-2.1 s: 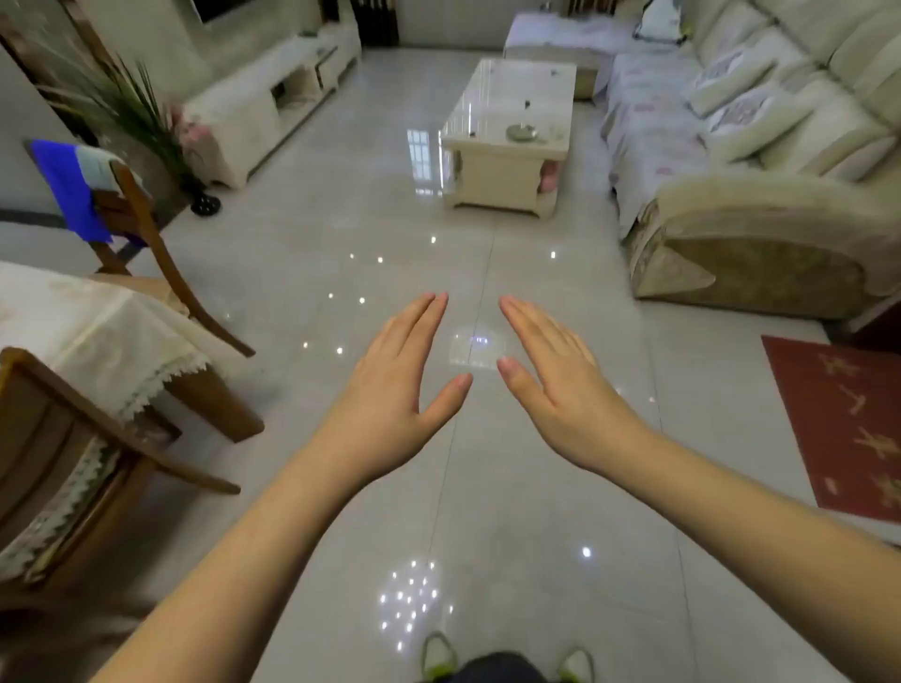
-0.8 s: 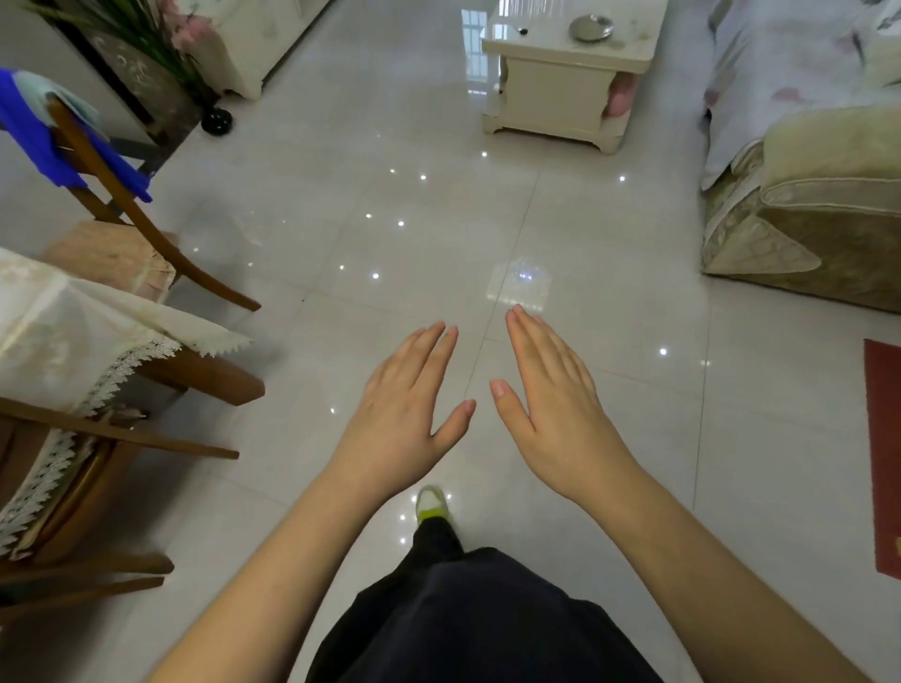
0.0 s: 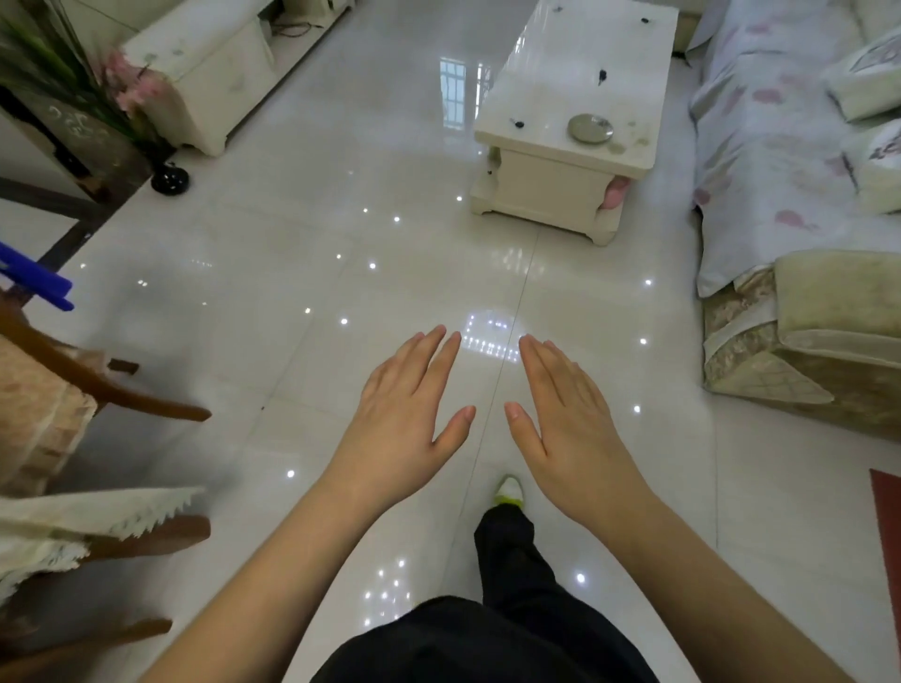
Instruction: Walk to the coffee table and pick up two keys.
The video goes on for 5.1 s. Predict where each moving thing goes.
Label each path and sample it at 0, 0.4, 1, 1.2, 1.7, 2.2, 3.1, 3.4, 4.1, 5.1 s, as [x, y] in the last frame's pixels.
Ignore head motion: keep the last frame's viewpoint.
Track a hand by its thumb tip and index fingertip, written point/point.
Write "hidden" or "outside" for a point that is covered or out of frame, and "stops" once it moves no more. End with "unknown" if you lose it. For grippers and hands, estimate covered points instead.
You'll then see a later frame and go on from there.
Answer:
left hand: [469, 405]/[451, 334] [513, 200]/[493, 151] [416, 75]/[403, 41] [394, 36]/[387, 11] outside outside outside outside outside outside
right hand: [513, 402]/[525, 340] [540, 201]/[545, 161] [447, 75]/[455, 52] [431, 51]/[442, 28] outside outside outside outside outside [538, 35]/[544, 47]

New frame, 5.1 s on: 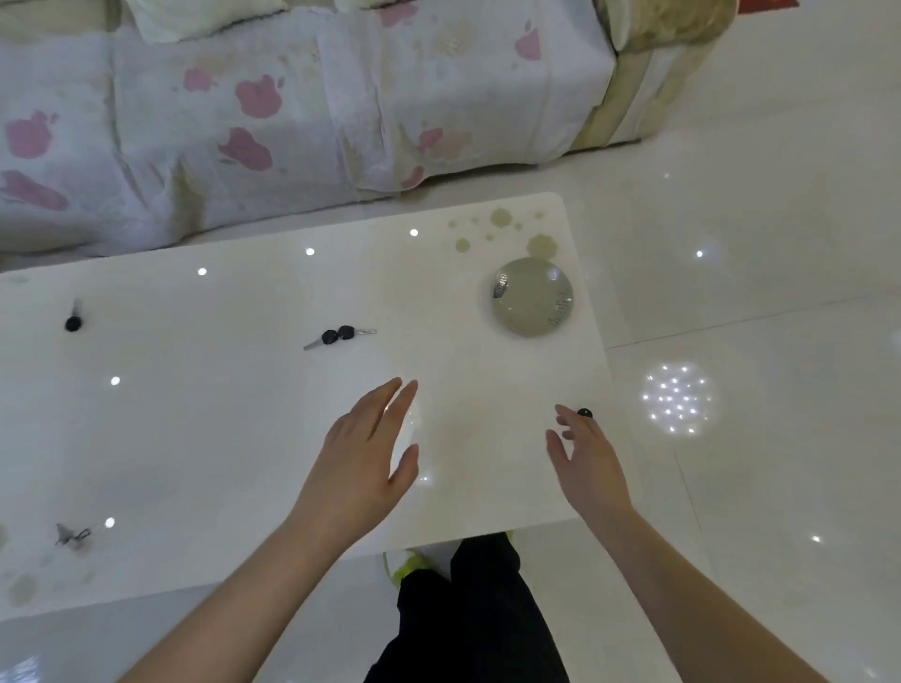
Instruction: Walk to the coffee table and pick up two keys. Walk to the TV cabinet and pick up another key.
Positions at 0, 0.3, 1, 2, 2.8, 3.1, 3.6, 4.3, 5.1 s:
single black-headed key: [584, 414] [584, 414] [543, 419] [418, 450] [176, 550] [45, 632] outside outside outside
pair of black-headed keys: [338, 335] [338, 335] [343, 332] [257, 428] outside outside outside outside outside
left hand: [413, 443]/[408, 383] [417, 410]/[415, 367] [337, 351]/[332, 334] [243, 444]/[255, 464] outside/[74, 643] outside outside outside outside
right hand: [550, 432]/[555, 409] [575, 425]/[588, 411] [534, 418]/[538, 414] [406, 429]/[397, 434] [126, 563]/[173, 575] outside/[26, 665] outside outside outside

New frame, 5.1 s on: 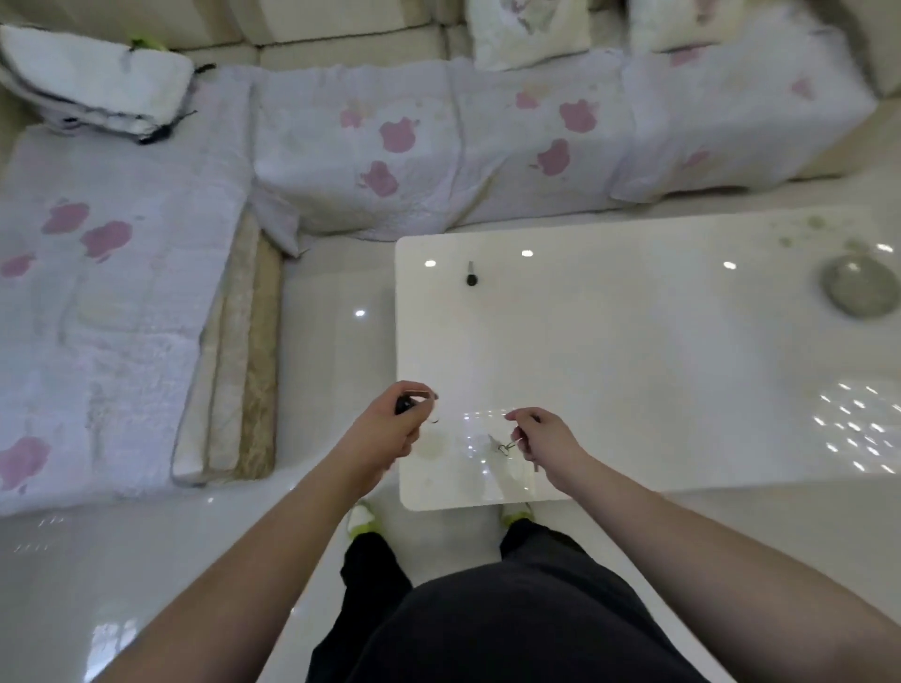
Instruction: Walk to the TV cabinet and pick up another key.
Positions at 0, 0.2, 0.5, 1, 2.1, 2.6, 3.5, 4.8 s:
single black-headed key: [529, 449] [504, 440] [496, 473] [511, 475] [505, 417] [494, 339] [507, 362] outside
pair of black-headed keys: [407, 406] [367, 406] [378, 376] [442, 369] [460, 278] [461, 280] [466, 287] outside
small silver key bunch: [504, 445] [504, 445] [504, 445] [504, 445] [497, 405] [487, 325] hidden hidden
left hand: [429, 403]/[436, 399] [396, 416]/[398, 404] [387, 398]/[406, 382] [456, 384]/[470, 376] [457, 272]/[469, 264] [458, 287]/[459, 279] [487, 302]/[489, 296] outside
right hand: [523, 423]/[505, 423] [486, 438]/[478, 438] [480, 460]/[474, 455] [504, 468]/[502, 462] [500, 405]/[504, 409] [484, 324]/[484, 325] [531, 332]/[521, 335] outside

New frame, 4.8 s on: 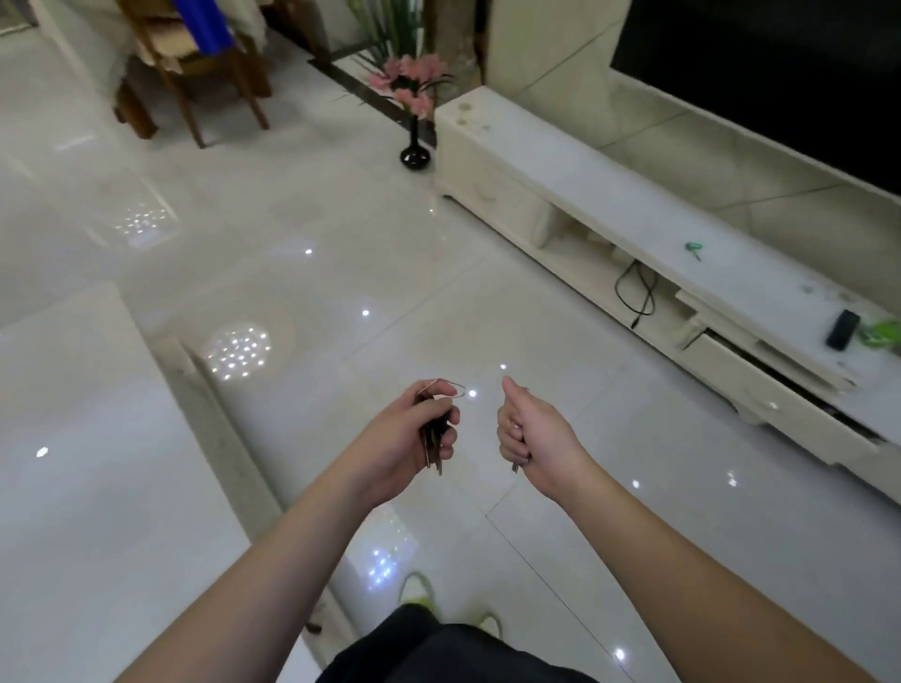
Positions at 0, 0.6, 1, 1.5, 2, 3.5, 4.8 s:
single black-headed key: [515, 462] [609, 316] [694, 285] [781, 230] hidden hidden [733, 134]
pair of black-headed keys: [434, 428] [523, 255] [646, 229] [738, 186] [713, 165] [673, 206] [713, 107]
single black-headed key: hidden hidden hidden [730, 174] [710, 154] [670, 197] hidden
small silver key bunch: hidden [632, 278] [724, 254] [812, 200] hidden hidden hidden
key with green tag: [694, 249] [694, 249] [694, 249] [694, 249] [694, 249] [681, 242] [727, 101]
left hand: [451, 404]/[457, 396] [549, 265]/[553, 251] [676, 224]/[672, 231] [750, 182]/[756, 179] [723, 164]/[729, 160] [677, 204]/[679, 201] [718, 102]/[719, 93]
right hand: [503, 380]/[523, 420] [612, 279]/[603, 292] [704, 254]/[688, 264] [786, 204]/[775, 211] [753, 197]/[742, 204] [682, 248]/[687, 248] [719, 102]/[703, 107]

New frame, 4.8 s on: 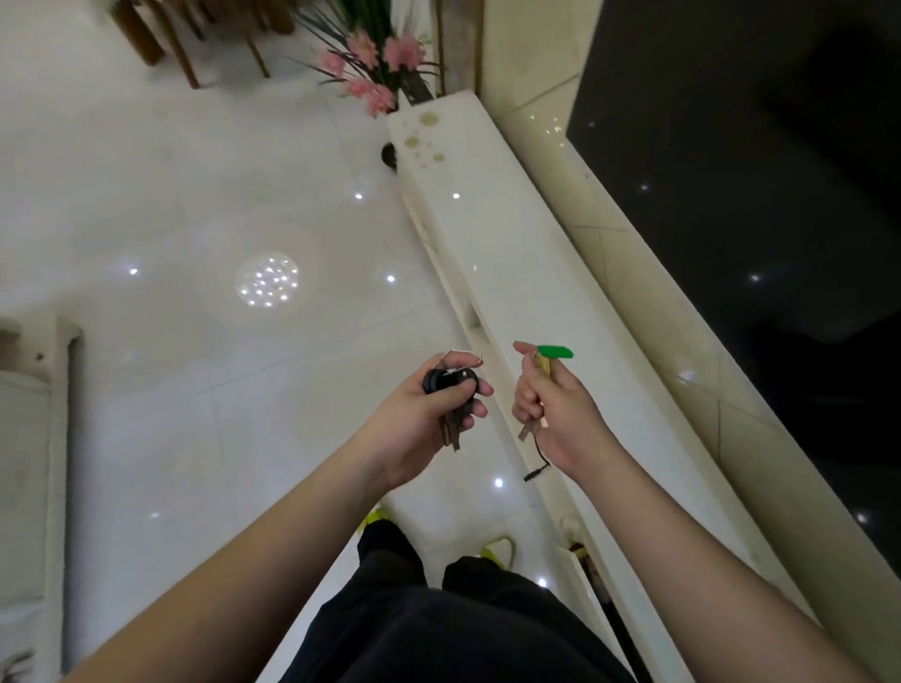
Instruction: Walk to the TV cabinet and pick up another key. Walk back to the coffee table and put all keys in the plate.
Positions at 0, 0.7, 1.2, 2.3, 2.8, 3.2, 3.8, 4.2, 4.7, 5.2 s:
single black-headed key: [527, 427] [238, 382] outside outside outside outside outside outside outside outside
pair of black-headed keys: [452, 394] [157, 372] outside outside outside outside outside outside outside outside
key with green tag: [549, 356] [254, 326] outside outside outside outside outside outside outside hidden
left hand: [472, 386]/[481, 367] [147, 342]/[182, 333] outside outside outside outside outside outside outside outside
right hand: [524, 358]/[512, 345] [232, 311]/[213, 330] outside outside outside outside outside outside outside outside

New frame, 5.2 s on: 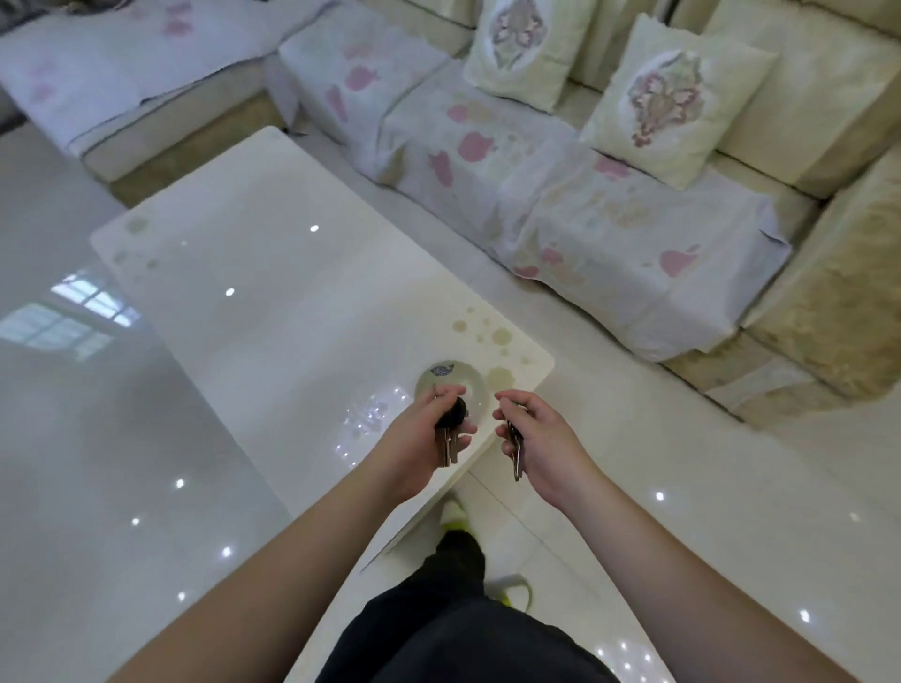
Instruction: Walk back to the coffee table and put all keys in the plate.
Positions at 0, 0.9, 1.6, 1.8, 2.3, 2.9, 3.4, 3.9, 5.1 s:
single black-headed key: [517, 442] [456, 377] [453, 385] [448, 384] [438, 379] [438, 379] [438, 379] [438, 379] hidden
pair of black-headed keys: [450, 421] [433, 399] [437, 398] [436, 399] [435, 396] [438, 397] [437, 398] [442, 397] [440, 391]
left hand: [457, 393]/[467, 395] [442, 397]/[436, 392] [442, 393]/[435, 390] [436, 396]/[430, 391] [431, 403]/[424, 389] [443, 404]/[432, 387] [437, 402]/[431, 392] [439, 403]/[432, 393] [447, 406]/[433, 389]
right hand: [501, 403]/[492, 398] [445, 390]/[439, 393] [446, 393]/[443, 396] [440, 392]/[440, 395] [452, 379]/[446, 379] [455, 381]/[451, 376] [442, 386]/[448, 386] [447, 389]/[449, 382] [463, 389]/[452, 382]

